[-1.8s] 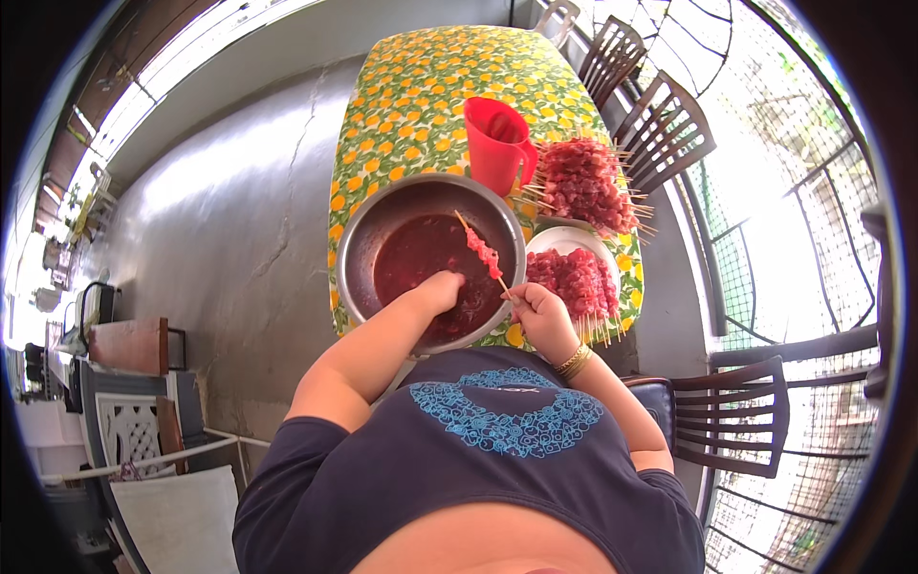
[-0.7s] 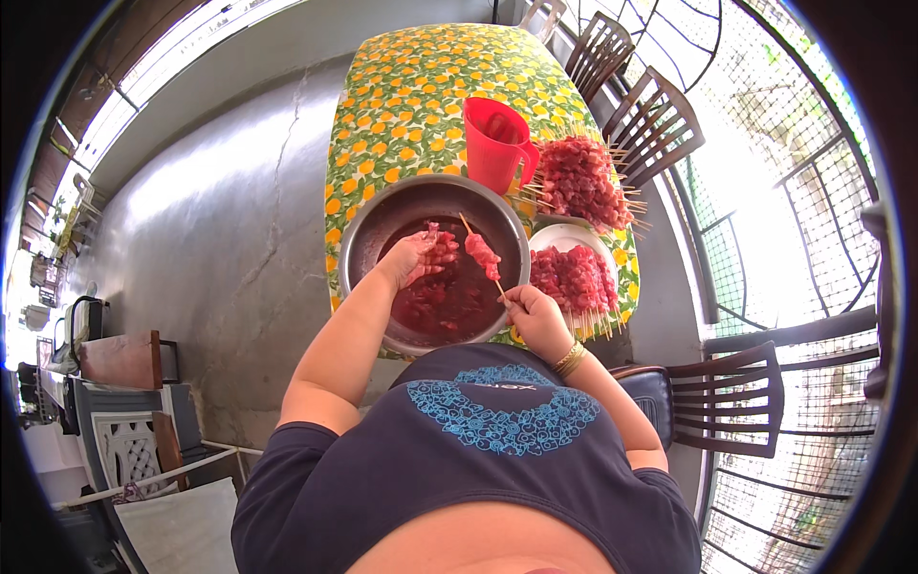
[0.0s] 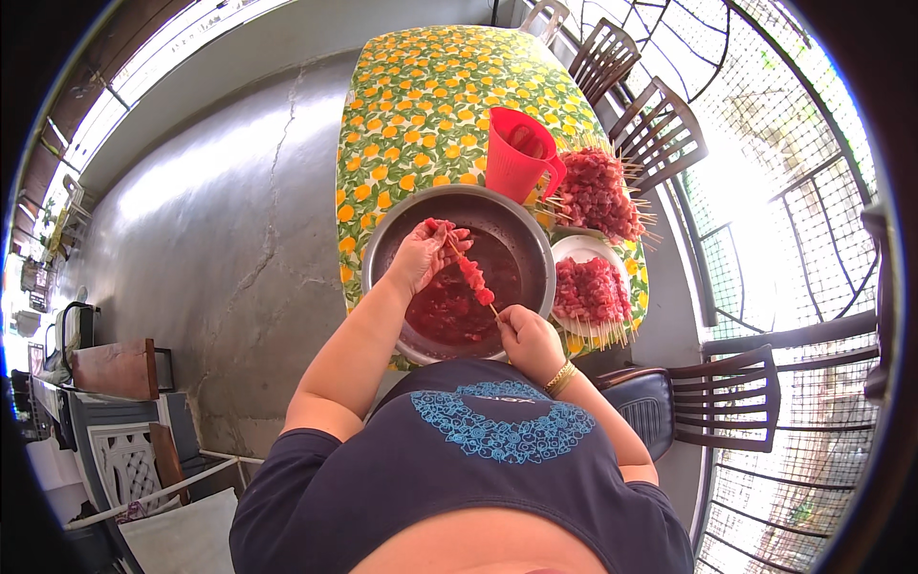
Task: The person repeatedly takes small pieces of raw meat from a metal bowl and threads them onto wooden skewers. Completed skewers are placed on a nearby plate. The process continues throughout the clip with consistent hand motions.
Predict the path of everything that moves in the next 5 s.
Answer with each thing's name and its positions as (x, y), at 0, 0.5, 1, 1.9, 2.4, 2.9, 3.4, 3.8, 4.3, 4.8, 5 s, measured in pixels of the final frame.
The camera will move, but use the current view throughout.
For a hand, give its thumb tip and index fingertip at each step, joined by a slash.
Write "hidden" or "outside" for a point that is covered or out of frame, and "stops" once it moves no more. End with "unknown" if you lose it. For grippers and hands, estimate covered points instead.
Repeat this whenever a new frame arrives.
wooden skewer loaded with meat: (473, 276) (470, 278) (473, 282) (472, 281) (478, 276) (474, 278) (477, 279) (491, 274) (520, 281) (513, 273) (505, 270)
raw meat pieces: (449, 237) (449, 229) (454, 241) (452, 234) (465, 232) (465, 240) (474, 257) hidden hidden hidden hidden
left hand: (443, 225)/(450, 225) (444, 223)/(452, 222) (449, 234)/(454, 230) (444, 215)/(453, 219) (463, 219)/(472, 223) (450, 219)/(464, 224) (469, 234)/(480, 240) (452, 246)/(448, 247) (494, 295)/(509, 277) (454, 343)/(460, 333) (465, 332)/(472, 319)
right hand: (504, 324)/(504, 321) (496, 327)/(496, 323) (496, 328)/(497, 324) (495, 328)/(495, 324) (499, 330)/(497, 325) (492, 325)/(489, 325) (490, 323)/(488, 323) (505, 322)/(502, 322) (531, 329)/(520, 329) (516, 323)/(510, 321) (511, 323)/(508, 320)

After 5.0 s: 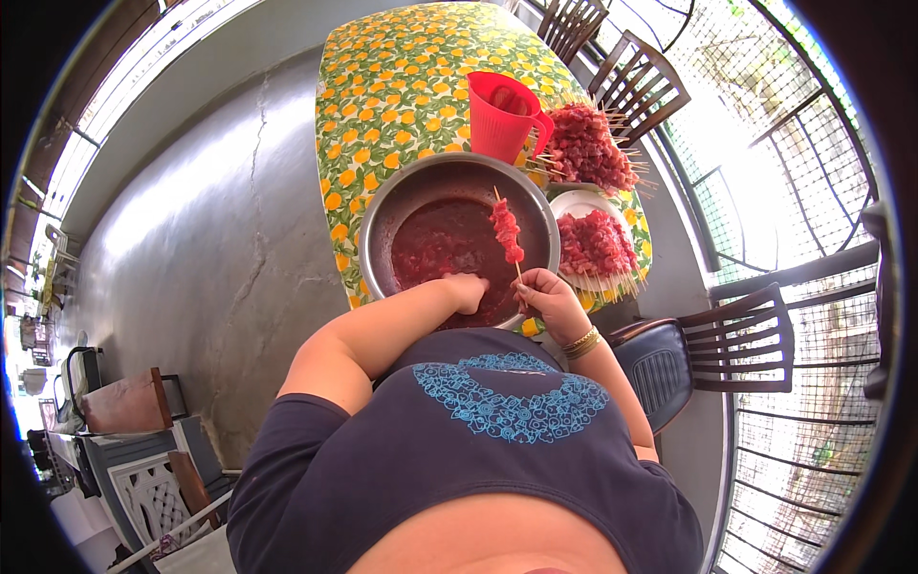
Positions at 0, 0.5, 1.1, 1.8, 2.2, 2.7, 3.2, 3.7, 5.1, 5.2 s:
wooden skewer loaded with meat: (506, 231) (514, 244) (490, 255) (481, 254) (480, 252) (486, 248) (481, 247) (479, 248) (605, 254) (606, 249)
raw meat pieces: hidden (465, 254) (438, 231) (454, 212) (454, 212) (462, 213) (460, 211) (463, 208) hidden hidden
left hand: (472, 304)/(477, 290) (464, 261)/(471, 260) (435, 219)/(441, 215) (452, 197)/(456, 202) (453, 197)/(452, 200) (462, 200)/(467, 203) (450, 185)/(459, 190) (455, 188)/(461, 192) (453, 239)/(437, 222) (452, 235)/(435, 215)
right hand: (521, 285)/(516, 283) (527, 298)/(523, 296) (508, 305)/(509, 305) (505, 301)/(505, 302) (503, 301)/(503, 299) (503, 298)/(499, 297) (505, 299)/(502, 298) (503, 300)/(499, 299) (597, 284)/(601, 290) (599, 284)/(604, 290)

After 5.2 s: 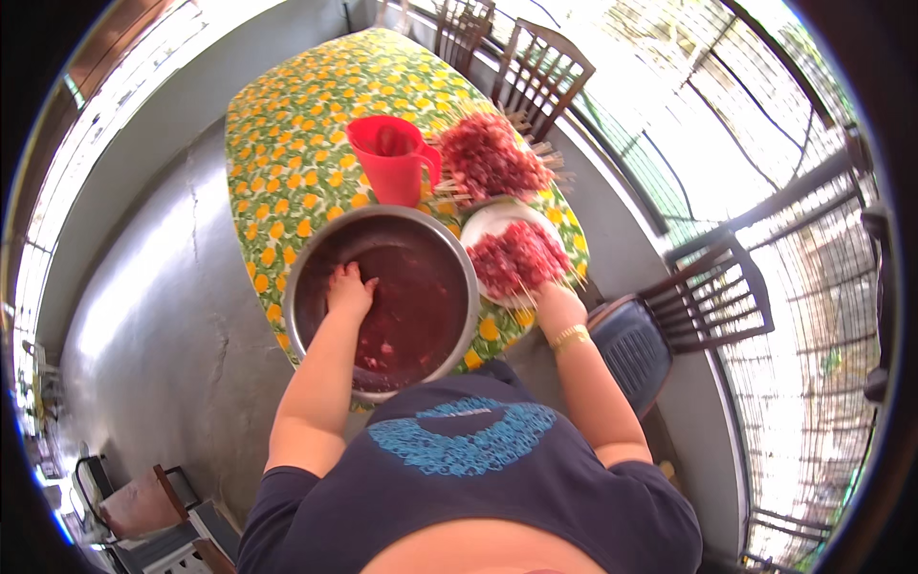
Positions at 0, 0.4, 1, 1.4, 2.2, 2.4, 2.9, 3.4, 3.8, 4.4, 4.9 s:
thin wooden skewer: hidden hidden hidden hidden (392, 107) (422, 134) (424, 271) (415, 264) (414, 264) (421, 269) (419, 279)
raw meat chunk: hidden hidden hidden (403, 304) (359, 296) (356, 285) (359, 249) (356, 234) (362, 239) (372, 239) (380, 244)
left hand: (378, 283)/(358, 267) (441, 298)/(444, 286) (411, 310)/(401, 301) (409, 310)/(413, 308) (357, 290)/(356, 282) (350, 275)/(355, 274) (355, 245)/(354, 236) (357, 231)/(355, 223) (360, 232)/(363, 228) (382, 234)/(382, 228) (384, 246)/(386, 238)
right hand: (534, 293)/(542, 297) (423, 154)/(424, 151) (369, 138)/(368, 139) (370, 132)/(369, 131) (417, 72)/(420, 63) (464, 119)/(466, 120) (472, 296)/(464, 290) (463, 294)/(458, 289) (463, 297)/(459, 293) (454, 299)/(448, 303) (448, 304)/(441, 309)

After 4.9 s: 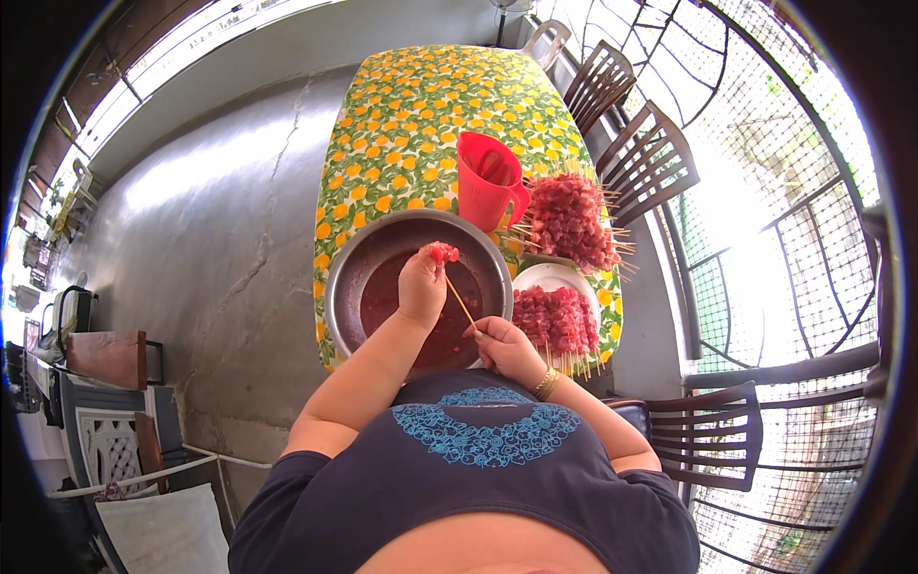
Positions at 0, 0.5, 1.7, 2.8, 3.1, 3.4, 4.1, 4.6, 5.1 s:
thin wooden skewer: (460, 300) (461, 288) (469, 283) (466, 284) (466, 289) (466, 289) (467, 291) stops
raw meat chunk: (442, 254) (425, 245) (432, 235) (433, 244) (437, 252) (442, 251) (441, 249) (444, 252) (452, 257)
left hand: (444, 256)/(450, 252) (425, 241)/(432, 234) (437, 225)/(445, 229) (433, 233)/(452, 236) (423, 228)/(436, 229) (433, 230)/(444, 232) (420, 227)/(439, 232) (436, 232)/(448, 238) (441, 229)/(459, 236)
right hand: (475, 333)/(466, 334) (480, 330)/(473, 330) (489, 328)/(483, 325) (485, 329)/(476, 329) (491, 328)/(484, 327) (491, 329)/(485, 325) (488, 334)/(481, 333) stops

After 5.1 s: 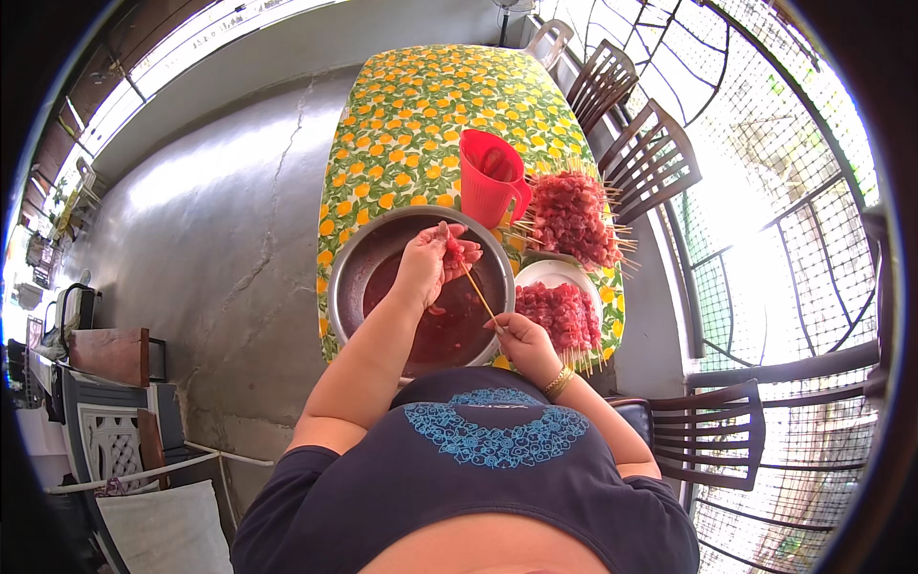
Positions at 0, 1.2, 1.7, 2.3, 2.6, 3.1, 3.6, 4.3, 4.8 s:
raw meat chunk: (455, 253) (456, 254) (449, 244) (450, 246) (452, 248) (460, 251) (457, 254) (477, 272) (497, 294)
left hand: (443, 224)/(461, 231) (442, 229)/(462, 236) (445, 237)/(456, 233) (439, 226)/(456, 230) (442, 229)/(459, 234) (451, 234)/(465, 229) (441, 230)/(460, 238) (467, 247)/(481, 254) (423, 259)/(414, 247)
right hand: (495, 331)/(487, 329) (490, 327)/(481, 329) (490, 322)/(481, 323) (494, 325)/(483, 325) (496, 326)/(487, 326) (499, 326)/(491, 328) (496, 328)/(488, 330) (495, 327)/(496, 326) (512, 328)/(513, 329)

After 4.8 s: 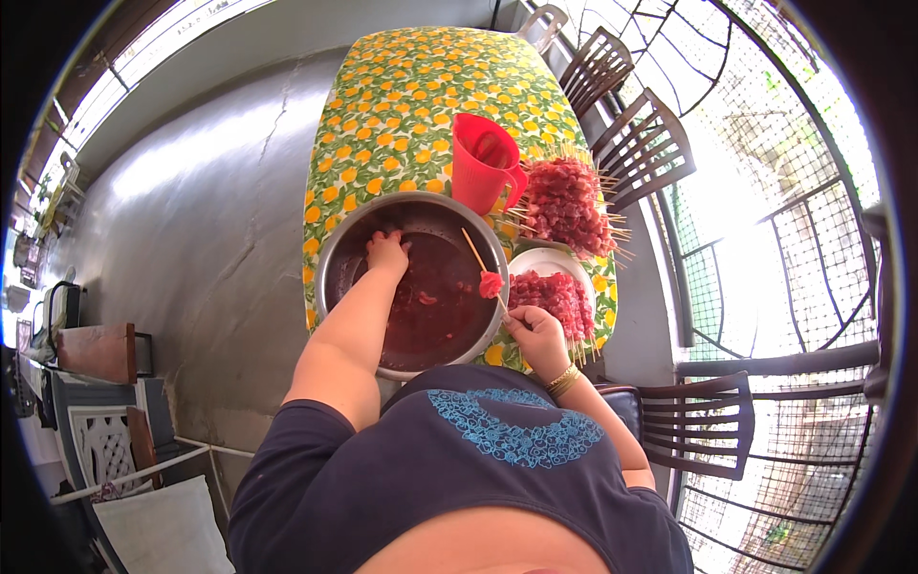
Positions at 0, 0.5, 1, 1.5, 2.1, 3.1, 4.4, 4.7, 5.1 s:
thin wooden skewer: (485, 273) (483, 276) (454, 279) (454, 288) (430, 296) (426, 296) stops
raw meat chunk: (491, 284) (487, 289) (458, 289) (457, 300) (435, 308) (431, 309) stops
small raw meat piece: hidden hidden hidden (417, 287) (411, 257) (399, 284) (401, 247) (411, 255) (408, 253)
left hand: (412, 246)/(403, 234) (445, 315)/(458, 310) (418, 308)/(419, 302) (421, 291)/(430, 289) (403, 249)/(414, 244) (404, 280)/(406, 267) (394, 231)/(404, 234) stops
right hand: (507, 319)/(507, 320) (503, 324)/(503, 325) (472, 323)/(472, 324) (464, 337)/(464, 337) (449, 342)/(451, 339) (445, 344)/(447, 340) stops

